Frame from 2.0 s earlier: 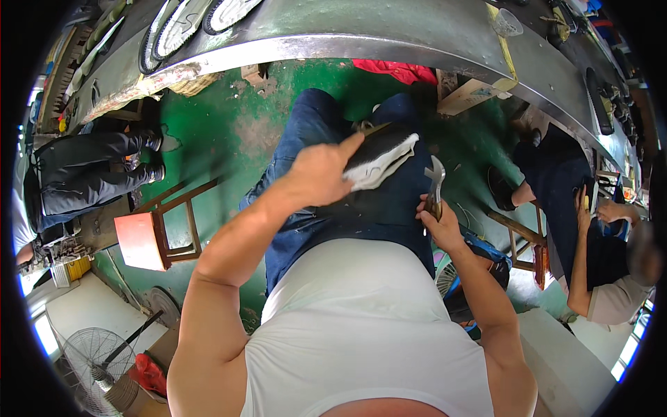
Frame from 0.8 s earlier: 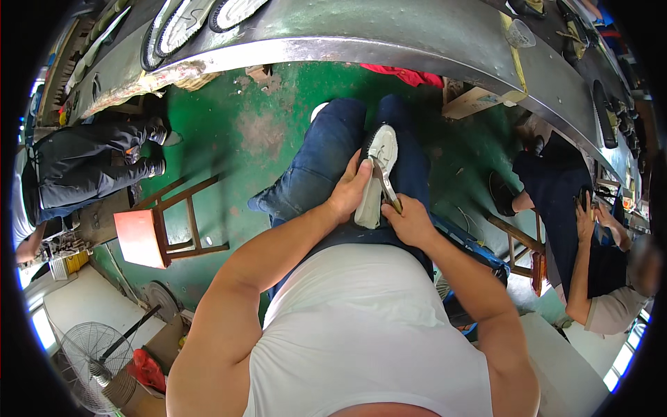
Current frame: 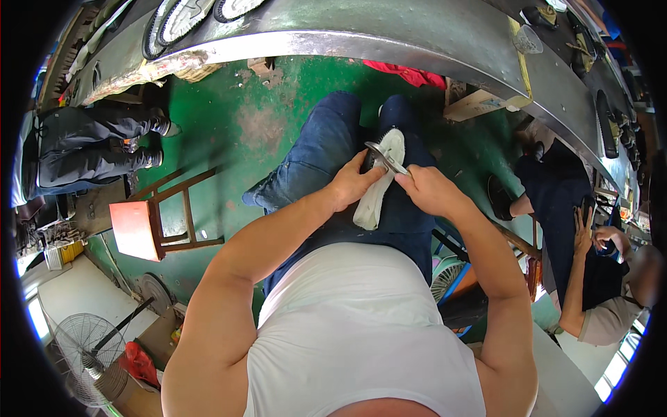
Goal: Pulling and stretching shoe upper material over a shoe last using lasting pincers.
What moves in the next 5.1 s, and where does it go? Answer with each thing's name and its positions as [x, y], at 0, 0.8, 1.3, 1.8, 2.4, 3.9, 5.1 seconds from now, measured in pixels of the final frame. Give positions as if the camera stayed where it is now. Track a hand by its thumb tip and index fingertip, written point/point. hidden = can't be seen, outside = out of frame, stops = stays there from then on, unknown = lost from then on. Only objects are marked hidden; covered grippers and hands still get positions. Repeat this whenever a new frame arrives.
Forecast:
metal lasting pincers: [389, 161] [396, 223] [405, 165] [416, 182] [418, 175] [406, 175] [434, 181]
black shoe on last, white bottom: [379, 179] [384, 179] [383, 176] outside outside hidden hidden
black shoe on last, white bottom: [240, 7] [240, 7] [240, 7] [240, 7] outside [369, 177] [387, 180]
left hand: [384, 169]/[372, 154] [382, 188]/[367, 157] [376, 201]/[359, 160] outside outside [372, 142]/[377, 122] [372, 205]/[378, 167]
right hand: [400, 180]/[413, 187] [410, 235]/[417, 226] [413, 184]/[417, 196] [421, 192]/[412, 203] [423, 186]/[413, 198] [410, 198]/[414, 203] [425, 204]/[433, 198]

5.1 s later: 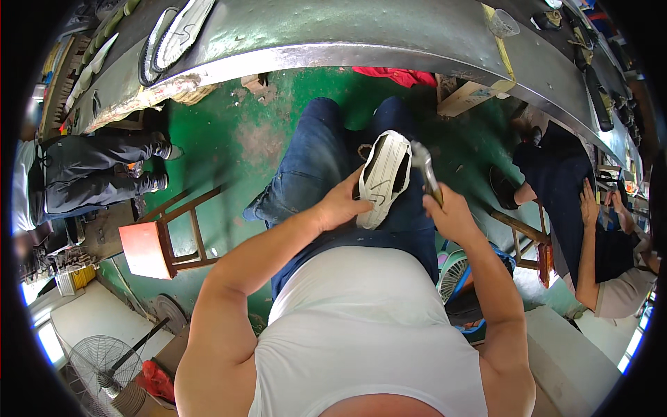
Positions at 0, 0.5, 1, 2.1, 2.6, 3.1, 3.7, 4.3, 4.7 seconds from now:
metal lasting pincers: [428, 175] [387, 194] [396, 182] [436, 184] [411, 198] [399, 186] [401, 178] [395, 182] [419, 184]
black shoe on last, white bottom: [382, 179] [378, 178] [384, 173] [374, 152] [377, 182] stops
left hand: [370, 205]/[373, 168] [353, 168]/[368, 170] [370, 175]/[368, 150] [371, 161]/[370, 116] [365, 185]/[362, 169] [365, 172]/[362, 175] [369, 160]/[373, 162] [371, 154]/[365, 156] [385, 153]/[366, 155]
right hand: [422, 198]/[430, 192] [406, 215]/[412, 204] [412, 200]/[417, 191] [425, 204]/[421, 197] [418, 222]/[417, 217] [409, 209]/[411, 201] [418, 201]/[429, 203] [391, 199]/[396, 211] [423, 196]/[419, 206]

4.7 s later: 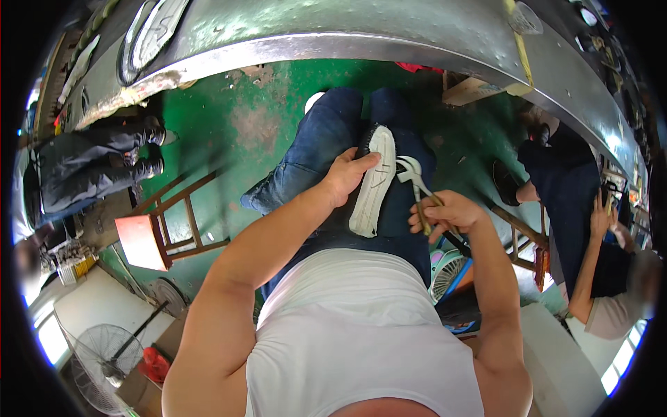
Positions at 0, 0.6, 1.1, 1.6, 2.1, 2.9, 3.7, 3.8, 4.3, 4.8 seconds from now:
metal lasting pincers: [417, 188] [404, 160] [390, 197] [400, 210] [404, 226] [402, 168] [418, 164] [396, 172] [431, 183] [428, 158]
black shoe on last, white bottom: [372, 181] [371, 184] [372, 184] [376, 185] [379, 185] [374, 183] [357, 180] [357, 177] [359, 147] outside
left hand: [381, 153]/[362, 149] [386, 168]/[374, 154] [385, 164]/[363, 153] [381, 186]/[368, 152] [374, 205]/[351, 157] [368, 219]/[347, 155] [374, 178]/[380, 153] [374, 176]/[379, 155] [365, 146]/[367, 115] outside
right hand: [420, 201]/[415, 210] [410, 179]/[420, 188] [403, 216]/[412, 203] [407, 230]/[416, 225] [411, 244]/[417, 251] [408, 190]/[411, 199] [412, 186]/[415, 188] [404, 191]/[411, 194] [421, 200]/[416, 198] [421, 173]/[415, 175]

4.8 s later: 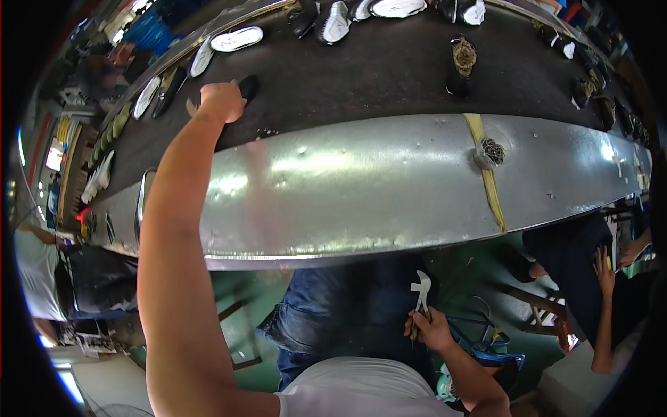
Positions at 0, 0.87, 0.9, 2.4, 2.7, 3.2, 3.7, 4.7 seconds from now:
metal lasting pincers: [421, 297] [414, 298] [415, 298] [416, 329] [380, 338] [376, 320] [395, 312] [402, 341]
black shoe on last, white bottom: [333, 23] [338, 18] [339, 18] [346, 350] [346, 347] [346, 345] [359, 335] [365, 331]
left hand: [247, 100]/[243, 80] [348, 39]/[317, 38] [347, 37]/[316, 39] [357, 325]/[344, 280] [342, 316]/[344, 287] [346, 312]/[346, 289] [362, 300]/[366, 280] [360, 319]/[355, 311]
right hand: [415, 313]/[410, 314] [411, 296]/[404, 299] [412, 298]/[404, 300] [409, 353]/[410, 340] [382, 362]/[380, 353] [380, 340]/[383, 332] [392, 334]/[398, 336] [406, 361]/[409, 352]

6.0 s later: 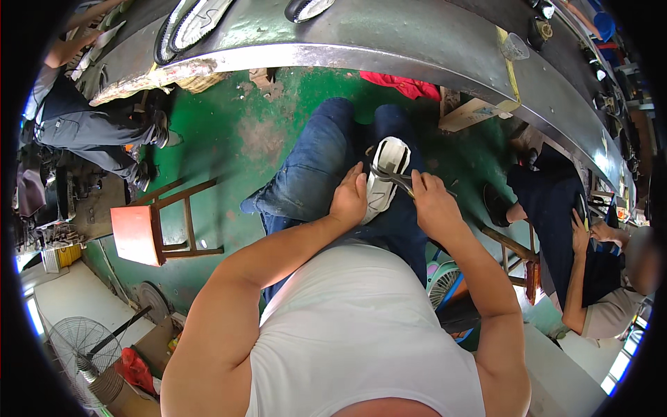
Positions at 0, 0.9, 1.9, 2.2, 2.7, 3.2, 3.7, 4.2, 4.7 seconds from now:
metal lasting pincers: [396, 180] [401, 175] [401, 203] [398, 196] [403, 205] [399, 192] [398, 163] [393, 186] [423, 194]
black shoe on last, white bottom: [385, 179] [380, 182] [387, 188] [383, 191] [385, 187] [388, 185] [386, 191] [384, 188] [439, 45]
left hand: [361, 175]/[360, 164] [372, 219]/[373, 178] [370, 196]/[370, 192] [366, 185]/[364, 172] [378, 185]/[371, 163] [379, 186]/[379, 155] [381, 192]/[383, 163] [371, 215]/[364, 169] [419, 39]/[415, 22]
right hand: [417, 198]/[415, 174] [408, 192]/[415, 190] [419, 227]/[417, 208] [422, 220]/[426, 213] [403, 223]/[409, 220] [392, 210]/[391, 220] [404, 177]/[408, 194] [403, 201]/[410, 208] [427, 204]/[412, 212]

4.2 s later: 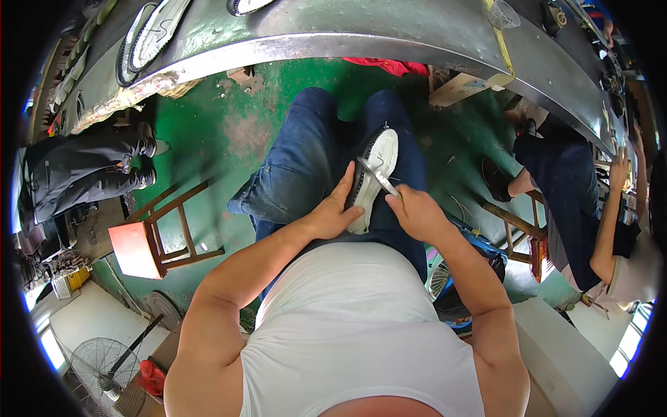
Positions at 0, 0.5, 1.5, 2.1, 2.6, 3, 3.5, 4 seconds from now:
metal lasting pincers: [379, 178] [414, 182] [412, 172] [411, 179] [380, 174] [374, 164] [396, 163] [407, 116]
black shoe on last, white bottom: [372, 179] [413, 21] outside outside outside outside outside hidden
black shoe on last, white bottom: [250, 5] [250, 5] [250, 5] [348, 170] [345, 182] [343, 178] [354, 178] [357, 174]
left hand: [359, 210]/[348, 162] [386, 17]/outside outside [358, 139]/[354, 104] [346, 145]/[348, 121] [338, 141]/[343, 115] [356, 136]/[358, 120] [364, 143]/[367, 122]
right hand: [391, 193]/[400, 199] [419, 192]/[404, 202] [417, 182]/[400, 195] [406, 205]/[402, 200] [381, 203]/[372, 199] [375, 183]/[378, 175] [397, 191]/[396, 198] [405, 137]/[387, 134]

